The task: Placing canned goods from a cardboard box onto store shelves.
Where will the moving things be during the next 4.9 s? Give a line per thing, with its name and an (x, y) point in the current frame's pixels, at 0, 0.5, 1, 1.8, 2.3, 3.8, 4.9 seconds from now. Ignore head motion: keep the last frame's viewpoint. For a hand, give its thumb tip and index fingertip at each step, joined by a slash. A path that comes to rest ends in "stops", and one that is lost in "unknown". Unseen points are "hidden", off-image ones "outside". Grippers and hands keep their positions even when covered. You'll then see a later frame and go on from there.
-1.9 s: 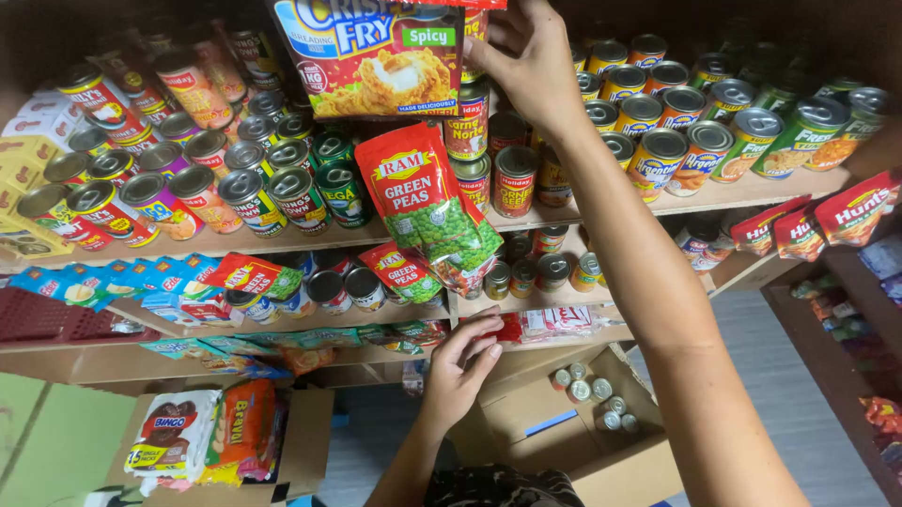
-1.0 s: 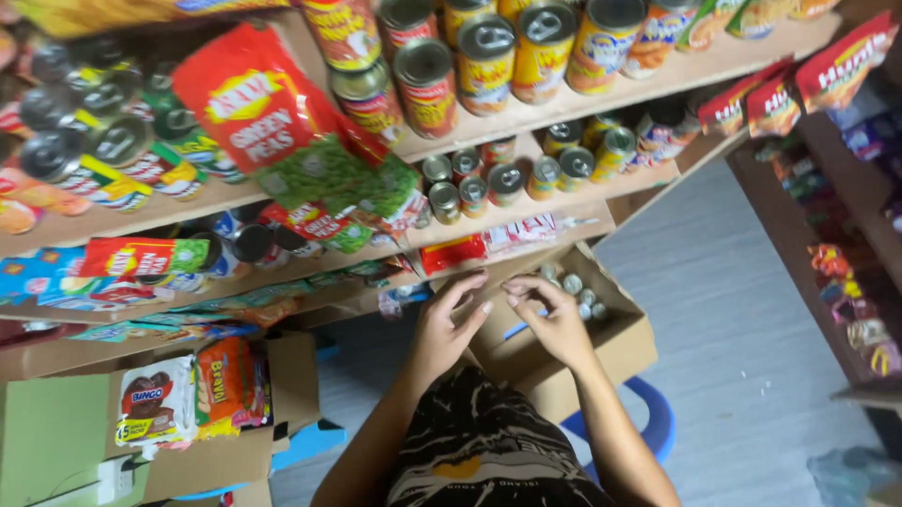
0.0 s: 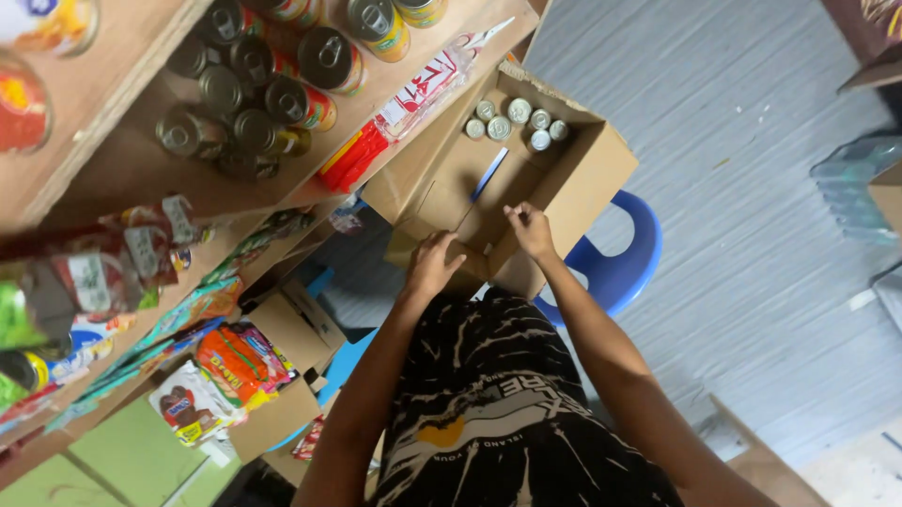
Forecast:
green-label tuna can: (540, 139) (540, 139) (540, 149) (512, 168) (455, 228) (421, 173) hidden
left hand: (463, 254)/(454, 233) (464, 271)/(462, 266) (461, 278)/(463, 269) (473, 270)/(470, 249) (462, 249)/(435, 205) (387, 258)/(327, 144) unknown
right hand: (507, 210)/(513, 217) (519, 172)/(541, 155) (523, 157)/(552, 136) (531, 156)/(534, 157) (461, 225)/(462, 205) (489, 259)/(506, 193) (512, 243)/(513, 238)

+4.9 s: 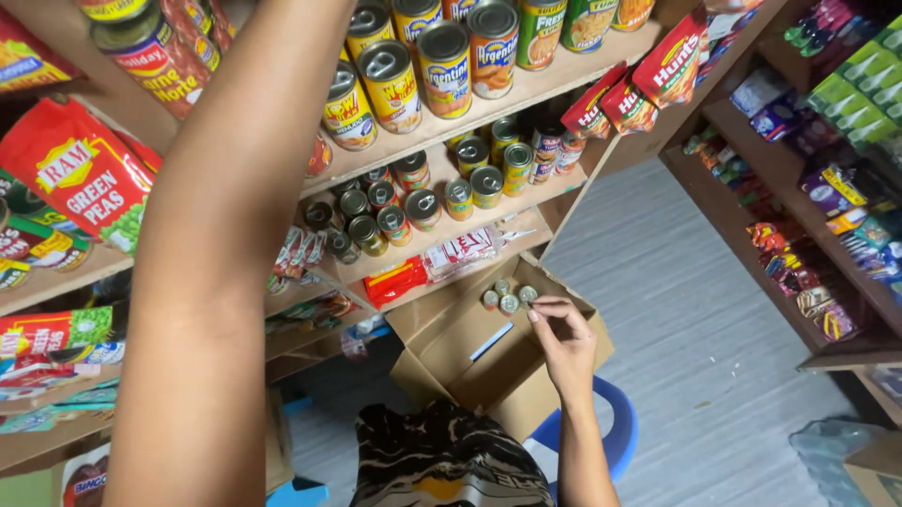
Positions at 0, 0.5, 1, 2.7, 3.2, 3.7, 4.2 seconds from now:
right hand: (533, 313)/(535, 309) (543, 317)/(546, 311) (544, 315)/(546, 311) (535, 302)/(536, 299) (527, 340)/(531, 336) (520, 357)/(533, 353) (524, 358)/(532, 351)

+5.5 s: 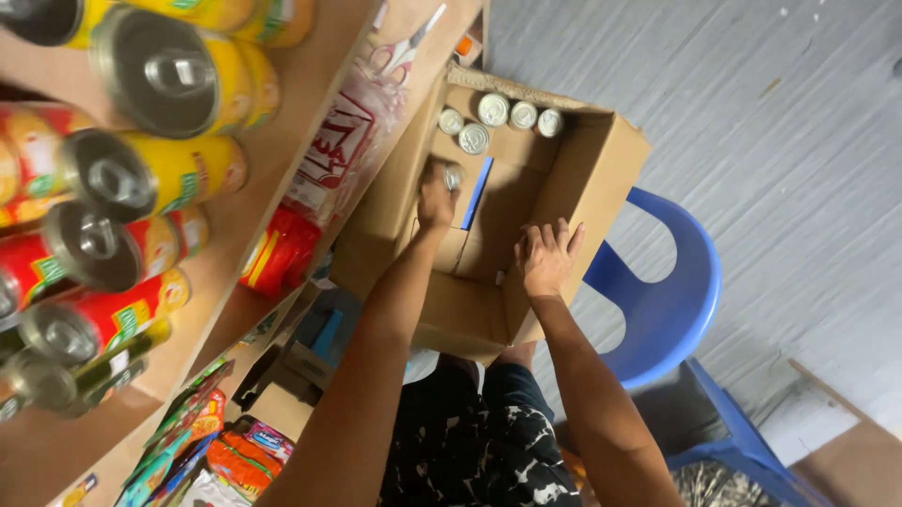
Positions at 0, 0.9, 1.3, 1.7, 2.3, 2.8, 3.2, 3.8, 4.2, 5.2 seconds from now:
red Del Monte can: (450, 177) (432, 381) (416, 404) (356, 436) (98, 486) (341, 441) (348, 449) (375, 399) (386, 396) (399, 377)
left hand: (445, 171)/(450, 165) (409, 401)/(377, 340) (392, 429)/(363, 369) (335, 471)/(288, 411) (144, 504)/outside (156, 384)/(92, 361) (62, 107)/(34, 86) (56, 95)/outside (155, 173)/(81, 134) (166, 178)/(138, 156)
right hand: (520, 243)/(527, 228) (525, 392)/(472, 343) (437, 429)/(431, 374) (409, 457)/(396, 391) (395, 462)/(382, 416) (348, 473)/(345, 411) (357, 482)/(349, 420) (379, 433)/(383, 368) (384, 431)/(392, 369) (395, 412)/(410, 350)

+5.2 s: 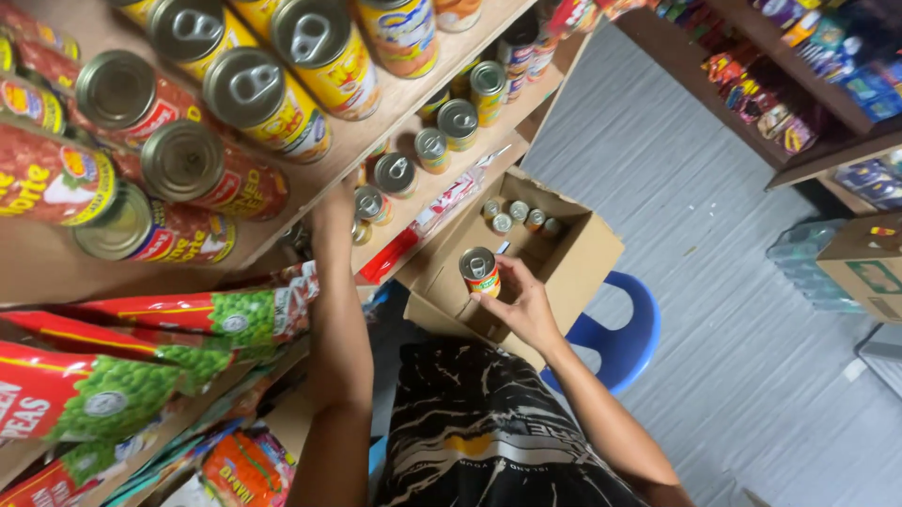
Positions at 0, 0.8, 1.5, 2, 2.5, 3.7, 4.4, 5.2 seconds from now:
red Del Monte can: (481, 273) (457, 259) (415, 230) (405, 220) stops
left hand: (355, 165)/(344, 152) (410, 219)/(389, 200) (398, 205)/(373, 186) (388, 204)/(372, 194) (385, 208)/(370, 186) (365, 181)/(363, 174) (383, 208)/(374, 179) (399, 190)/(376, 184)
right hand: (475, 299)/(488, 259) (448, 281)/(466, 245) (410, 251)/(425, 215) (399, 239)/(416, 203) (401, 242)/(409, 201) stops

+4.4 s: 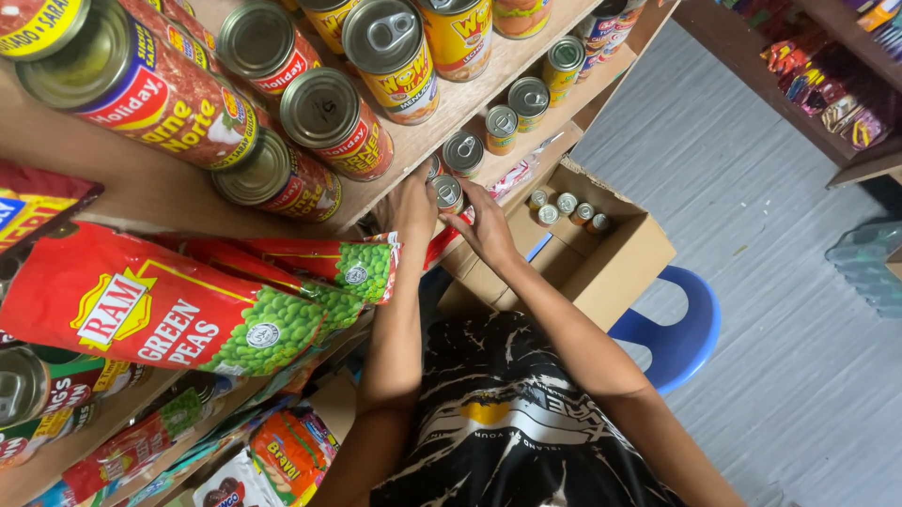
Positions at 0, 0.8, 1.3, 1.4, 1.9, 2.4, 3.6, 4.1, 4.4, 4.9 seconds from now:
yellow-label small can: (537, 199) (537, 199) (537, 199) (537, 199) (537, 199) (537, 199) (542, 201) (566, 205) (558, 123) hidden
left hand: (432, 185)/(425, 156) (448, 168)/(424, 162) (448, 160)/(420, 151) (450, 158)/(422, 149) (464, 183)/(430, 157) (527, 302)/(522, 269) (519, 292)/(508, 260) (507, 293)/(503, 266) (512, 289)/(506, 268) (497, 289)/(490, 268)
right hand: (443, 217)/(455, 179) (441, 217)/(456, 177) (443, 217)/(457, 176) (443, 216)/(458, 176) (471, 233)/(484, 195) (562, 276)/(570, 265) (533, 211)/(546, 192) (565, 210)/(584, 193) (562, 135)/(589, 100) (484, 96)/(481, 55)

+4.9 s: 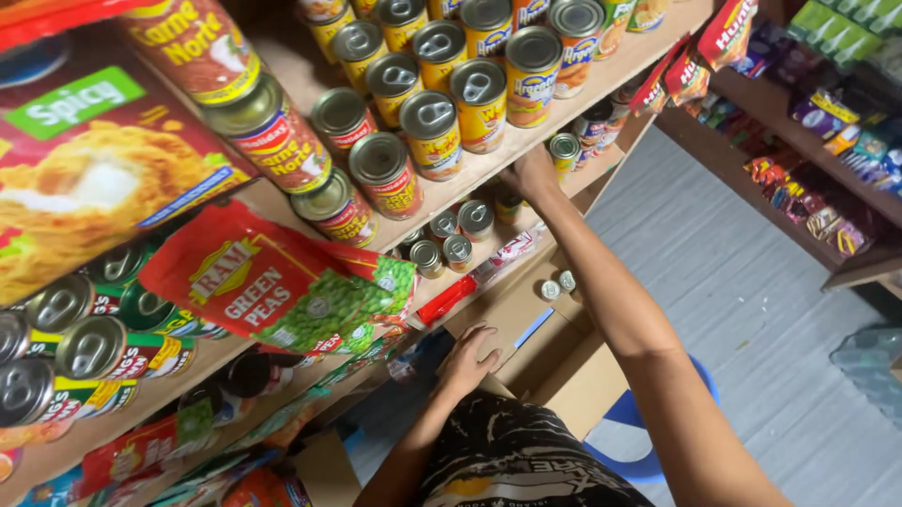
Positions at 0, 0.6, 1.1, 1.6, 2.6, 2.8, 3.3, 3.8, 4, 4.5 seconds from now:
left hand: (498, 351)/(493, 329) (492, 340)/(486, 318) (493, 339)/(485, 317) (491, 338)/(484, 315) (489, 336)/(482, 312) (494, 335)/(488, 311) (494, 335)/(489, 312) (494, 335)/(487, 312) (496, 334)/(490, 312) (506, 342)/(500, 321)
right hand: (495, 168)/(495, 133) (480, 186)/(472, 159) (468, 180)/(457, 134) (466, 172)/(457, 131) (492, 214)/(505, 174) (497, 214)/(503, 180) (488, 249)/(479, 200) (478, 244)/(466, 204) (475, 246)/(466, 203) (557, 313)/(562, 302)

